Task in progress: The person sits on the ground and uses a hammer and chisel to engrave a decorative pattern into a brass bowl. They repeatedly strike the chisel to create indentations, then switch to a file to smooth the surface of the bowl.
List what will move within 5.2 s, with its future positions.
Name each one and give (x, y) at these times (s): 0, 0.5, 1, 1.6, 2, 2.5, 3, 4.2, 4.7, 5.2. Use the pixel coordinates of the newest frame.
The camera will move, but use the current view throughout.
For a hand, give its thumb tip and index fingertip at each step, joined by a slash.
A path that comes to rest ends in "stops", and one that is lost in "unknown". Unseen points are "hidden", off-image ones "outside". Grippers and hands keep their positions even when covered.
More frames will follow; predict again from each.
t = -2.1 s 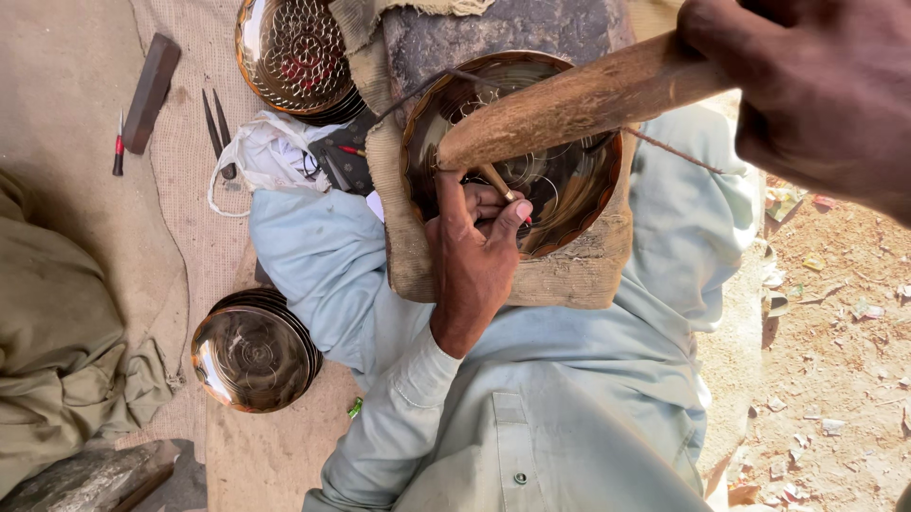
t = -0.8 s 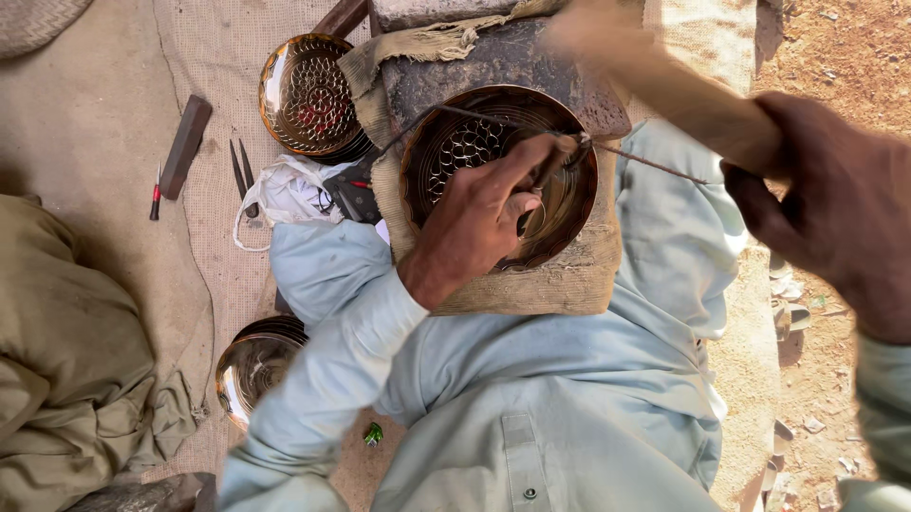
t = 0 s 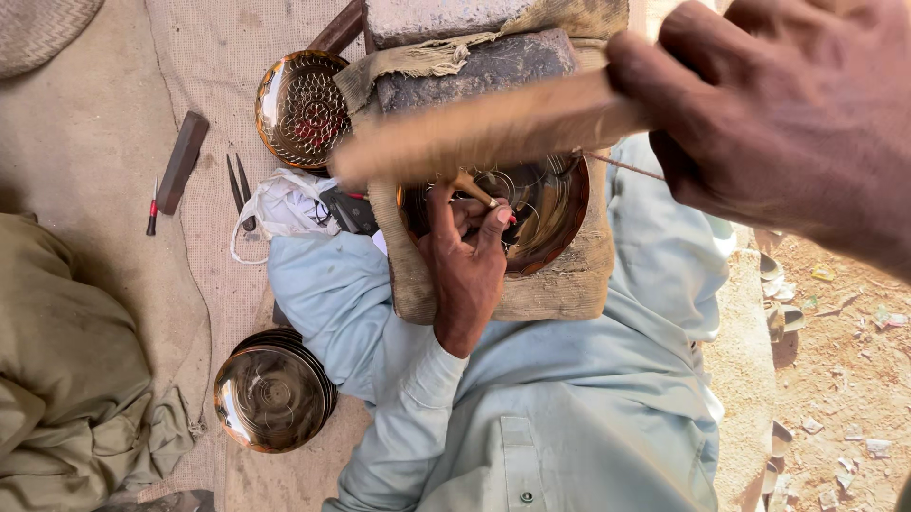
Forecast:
wooden mallet stick: (512, 125) (688, 236) (696, 285) (761, 308) (733, 256) (747, 143) (634, 73) (588, 91) (603, 124) (728, 185)
wood-handled chisel with red tip: (481, 195) (578, 218) (588, 254) (590, 251) (586, 233) (564, 190) (503, 173) (501, 178) (519, 178) (559, 191)
left hand: (507, 206)/(472, 177) (546, 219)/(624, 198) (554, 238)/(629, 256) (548, 233)/(625, 251) (539, 211)/(625, 216) (531, 209)/(585, 160) (502, 198)/(498, 137) (509, 203)/(495, 148) (521, 202)/(521, 142) (533, 219)/(572, 161)
right hand: (673, 132)/(641, 66) (707, 252)/(737, 222) (687, 255)/(725, 246) (693, 255)/(737, 235) (700, 245)/(738, 220) (694, 200)/(726, 160) (659, 116)/(646, 77) (652, 141)/(662, 98) (663, 170)/(674, 105) (665, 269)/(722, 231)

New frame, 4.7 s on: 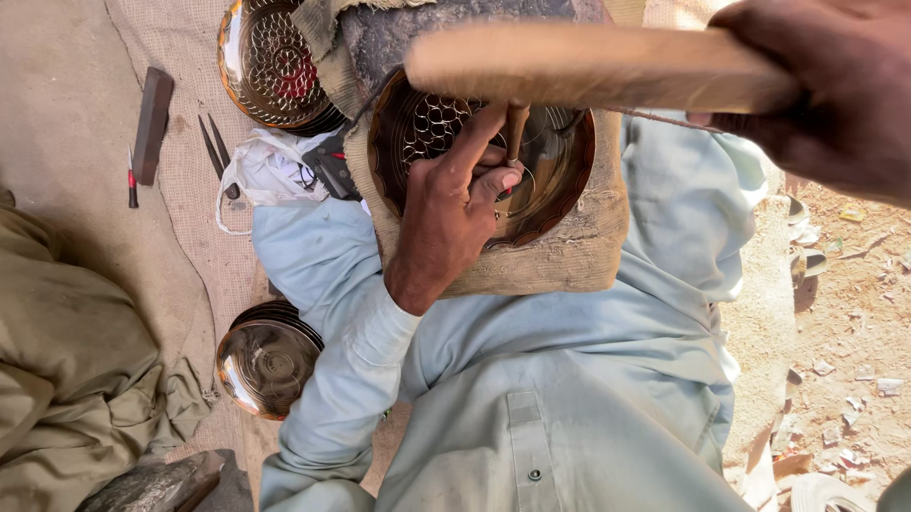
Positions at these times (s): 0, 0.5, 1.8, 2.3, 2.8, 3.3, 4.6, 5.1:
wooden mallet stick: (612, 68) (766, 134) (733, 303) (823, 169) (682, 138) (609, 26) (535, 58) outside
wood-handled chisel with red tip: (514, 142) (560, 155) (598, 211) (590, 176) (586, 154) (508, 121) (491, 136) (510, 127)
left hand: (518, 170)/(513, 100) (533, 189)/(575, 120) (549, 190)/(640, 201) (552, 186)/(640, 151) (544, 168)/(620, 112) (508, 153)/(502, 83) (512, 152)/(472, 100) (525, 154)/(504, 89)
right hand: (686, 122)/(702, 39) (686, 237)/(755, 190) (649, 318)/(695, 299) (719, 241)/(781, 234) (694, 205)/(741, 174) (724, 98)/(698, 32) (721, 59)/(702, 3) (730, 110)/(746, 41)

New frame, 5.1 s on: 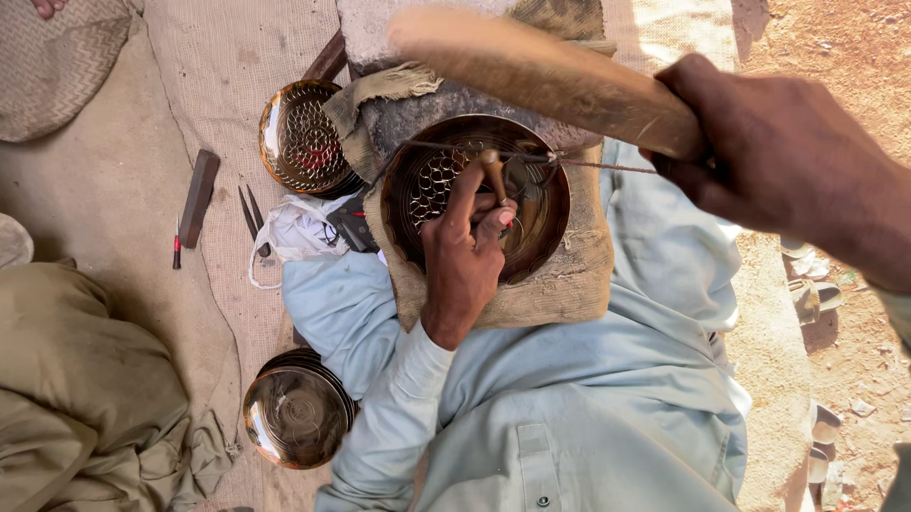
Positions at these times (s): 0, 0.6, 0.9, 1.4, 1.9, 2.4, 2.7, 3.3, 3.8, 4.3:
large engraved brass bowl: (475, 202) (475, 202) (475, 202) (475, 202) (472, 251) (385, 109) (432, 171) stops
wooden mallet stick: (562, 81) (746, 266) (669, 296) (610, 344) (586, 385) stops
wood-handled chisel with red tip: (497, 185) (574, 228) (579, 252) (474, 171) (374, 275) (259, 117) (280, 143) (361, 455) (314, 394) (261, 326)
flat grey sharpening stone: (299, 337) (299, 337) (299, 337) (299, 337) (299, 337) (299, 337) (299, 337) (299, 337) (337, 332) (279, 325)
knotted dark cord: (552, 158) (552, 158) (552, 158) (552, 158) (552, 158) (495, 17) (527, 173) stops
left hand: (511, 205)/(489, 156) (538, 231)/(607, 208) (537, 242)/(616, 242) (489, 196)/(508, 140) (412, 288)/(396, 283) (333, 129)/(309, 120) (337, 151)/(305, 160) (368, 436)/(375, 441) (327, 321)/(322, 316) (302, 321)/(276, 324)
right hand: (672, 164)/(676, 113) (642, 314)/(693, 285) (625, 346)/(666, 321) (611, 376)/(628, 336) (572, 251)/(582, 244) (580, 156)/(576, 110) (647, 82)/(650, 75) (663, 261)/(649, 236) (673, 287)/(681, 268) (680, 289)/(690, 275)

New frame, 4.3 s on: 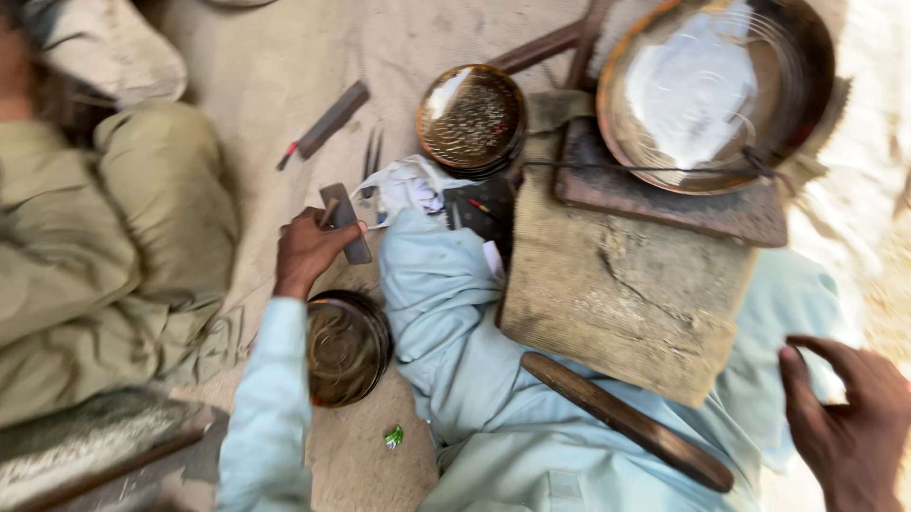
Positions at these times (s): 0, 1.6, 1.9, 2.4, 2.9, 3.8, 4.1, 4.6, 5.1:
wood-handled chisel with red tip: (327, 216) (778, 346) (677, 300) (716, 292) (726, 314) (723, 314) (721, 310) (719, 264) (725, 280)
flat grey sharpening stone: (346, 223) (647, 250) (647, 250) (698, 253) (696, 248) (697, 239) (698, 240) (697, 243) (708, 229)
right hand: (774, 351)/(787, 343) (760, 373)/(789, 335) (641, 316)/(683, 285) (673, 294)/(728, 263) (727, 324)/(734, 308) (718, 321)/(732, 302) (718, 326)/(727, 300) (724, 309)/(728, 276) (727, 310)/(737, 272)

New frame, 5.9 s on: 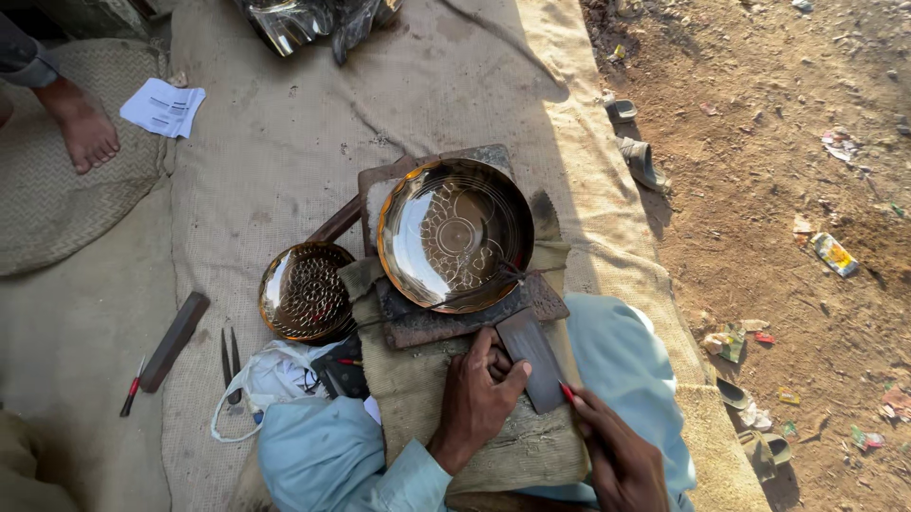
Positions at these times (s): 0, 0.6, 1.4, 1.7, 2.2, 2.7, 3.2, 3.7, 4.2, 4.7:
wood-handled chisel with red tip: (572, 400) (556, 362) (554, 354) (563, 372) (553, 354) (572, 386) (577, 389) (562, 361) (550, 346) (554, 359)
right hand: (585, 416)/(572, 383) (584, 408)/(570, 372) (583, 403)/(570, 371) (591, 418)/(573, 381) (584, 406)/(567, 370) (589, 407)/(574, 375) (593, 411)/(578, 379) (587, 405)/(574, 371) (579, 394)/(563, 360) (576, 397)/(562, 365)

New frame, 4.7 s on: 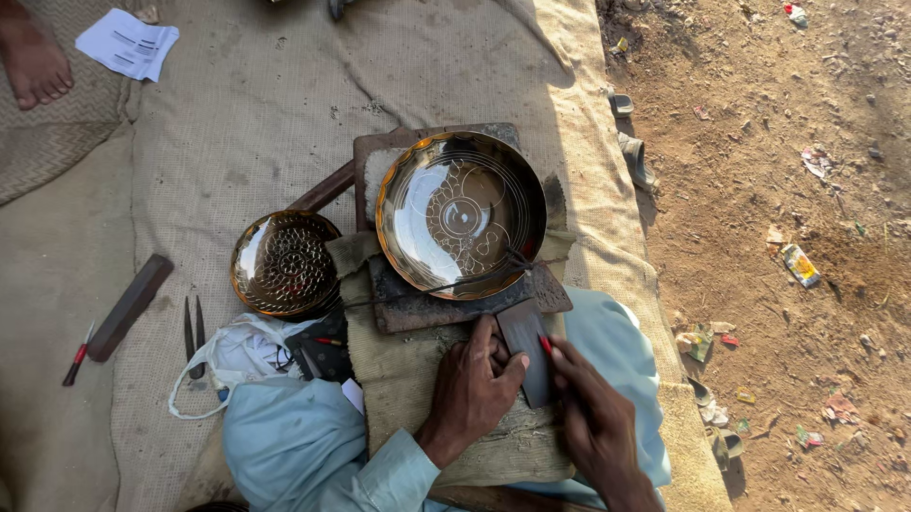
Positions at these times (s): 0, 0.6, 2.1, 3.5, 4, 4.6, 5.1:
wood-handled chisel with red tip: (549, 353) (565, 393) (549, 350) (550, 352) (543, 334) (554, 362) (558, 376)
right hand: (569, 392)/(558, 359) (578, 418)/(566, 383) (572, 397)/(560, 360) (575, 399)/(560, 360) (572, 389)/(556, 348) (577, 407)/(560, 364) (579, 417)/(564, 375)

